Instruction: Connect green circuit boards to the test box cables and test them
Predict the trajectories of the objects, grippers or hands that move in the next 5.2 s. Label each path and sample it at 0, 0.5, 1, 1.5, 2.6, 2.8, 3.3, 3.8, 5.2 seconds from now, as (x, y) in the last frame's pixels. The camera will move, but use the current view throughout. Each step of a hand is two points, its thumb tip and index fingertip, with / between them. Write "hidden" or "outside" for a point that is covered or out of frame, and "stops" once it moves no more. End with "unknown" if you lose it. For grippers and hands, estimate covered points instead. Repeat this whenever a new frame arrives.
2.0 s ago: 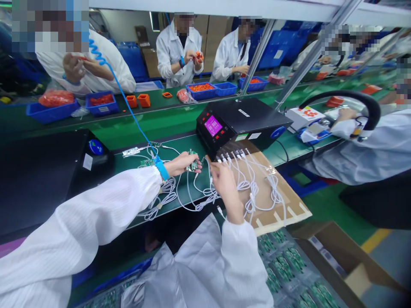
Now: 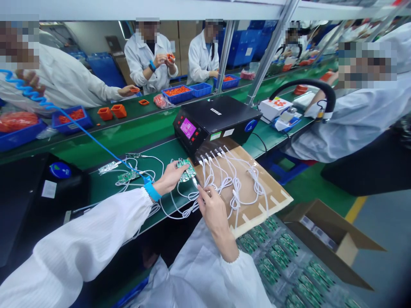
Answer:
green circuit board: (187, 170) (186, 171) (186, 172) (186, 172) (186, 173) (188, 170) (189, 169) (192, 164) (206, 169)
left hand: (191, 165)/(187, 164) (190, 165)/(187, 164) (190, 167)/(186, 166) (190, 169)/(185, 167) (195, 176)/(184, 166) (195, 173)/(188, 164) (200, 174)/(191, 164) (199, 165)/(191, 160) (214, 177)/(211, 171)
right hand: (202, 195)/(196, 185) (201, 195)/(195, 185) (200, 195)/(195, 186) (201, 193)/(197, 187) (202, 192)/(198, 189) (200, 190)/(197, 188) (203, 190)/(199, 188) (196, 208)/(196, 197) (221, 172)/(218, 169)

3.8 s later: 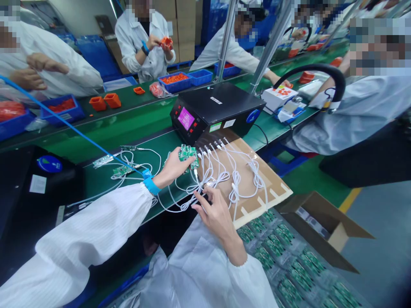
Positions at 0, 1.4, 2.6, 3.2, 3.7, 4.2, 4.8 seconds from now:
green circuit board: (189, 157) (204, 162) (204, 165) (205, 164) (204, 163) stops
white test cable: (198, 184) (202, 190) (201, 192) (201, 190) (202, 190) (209, 180) (213, 174)
left hand: (197, 157)/(189, 153) (213, 170)/(210, 164) (213, 170)/(213, 166) (212, 170)/(214, 163) (212, 170)/(214, 164) (211, 168)/(212, 159) (214, 162)/(204, 160)
right hand: (194, 202)/(193, 191) (221, 165)/(217, 162) (220, 164)/(215, 162) (220, 163)/(215, 162) (220, 165)/(218, 162) (201, 187)/(197, 190) (200, 179)/(196, 185)

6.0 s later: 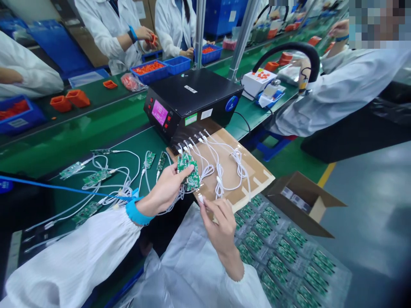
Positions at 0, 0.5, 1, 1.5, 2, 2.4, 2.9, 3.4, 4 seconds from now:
green circuit board: (191, 176) (198, 180) (200, 179) (200, 180) (197, 178) (198, 177) stops
left hand: (200, 165)/(196, 164) (202, 165)/(199, 167) (203, 168)/(199, 164) (203, 170)/(198, 170) (202, 167)/(197, 165) (205, 168)/(199, 167) (210, 174)/(204, 172) (210, 174)/(204, 175) (210, 174)/(208, 178)
right hand: (202, 204)/(201, 200) (204, 203)/(203, 200) (205, 201)/(204, 198) (205, 201)/(202, 196) (228, 225)/(213, 222) (220, 226)/(213, 226) (218, 177)/(215, 172) (214, 175)/(211, 171) (216, 173)/(213, 171)

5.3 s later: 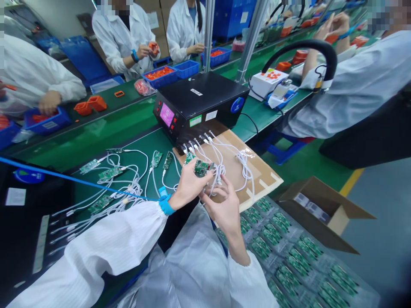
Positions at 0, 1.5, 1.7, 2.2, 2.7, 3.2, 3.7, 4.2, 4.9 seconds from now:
green circuit board: (203, 169) hidden hidden hidden hidden (193, 160) stops
green circuit board: hidden (217, 161) (221, 161) (223, 160) (221, 162) (224, 162) (228, 161) (242, 168) (243, 163)
white test cable: hidden (240, 184) (236, 183) (232, 181) (229, 181) (234, 187) (234, 188) (252, 182) (253, 187)
left hand: (214, 169)/(212, 167) (226, 160)/(219, 160) (229, 157)/(224, 159) (231, 158)/(225, 159) (228, 161)/(222, 162) (229, 159)/(227, 158) (233, 161)/(235, 154) (242, 150)/(249, 159) (248, 146)/(241, 158)
right hand: (201, 191)/(219, 173) (239, 186)/(236, 182) (236, 185)/(233, 179) (234, 185)/(230, 180) (231, 183)/(227, 180) (244, 192)/(251, 183) (255, 203)/(254, 205) (250, 165)/(246, 163) (277, 161)/(271, 161)

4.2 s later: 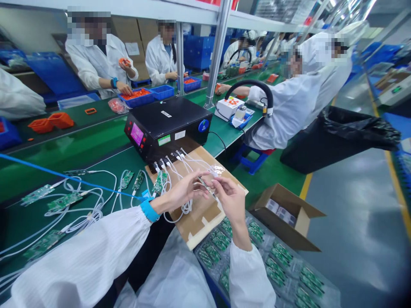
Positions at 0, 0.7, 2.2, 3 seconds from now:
green circuit board: (207, 184) (206, 179) (213, 187) (216, 187)
white test cable: (215, 198) (217, 202) (219, 207) (221, 206)
left hand: (203, 168)/(213, 175) (208, 164)/(206, 175) (217, 174)/(212, 178) (221, 174)/(217, 179)
right hand: (214, 181)/(212, 179) (237, 175)/(234, 175) (215, 174)/(211, 176) (220, 175)/(217, 175)

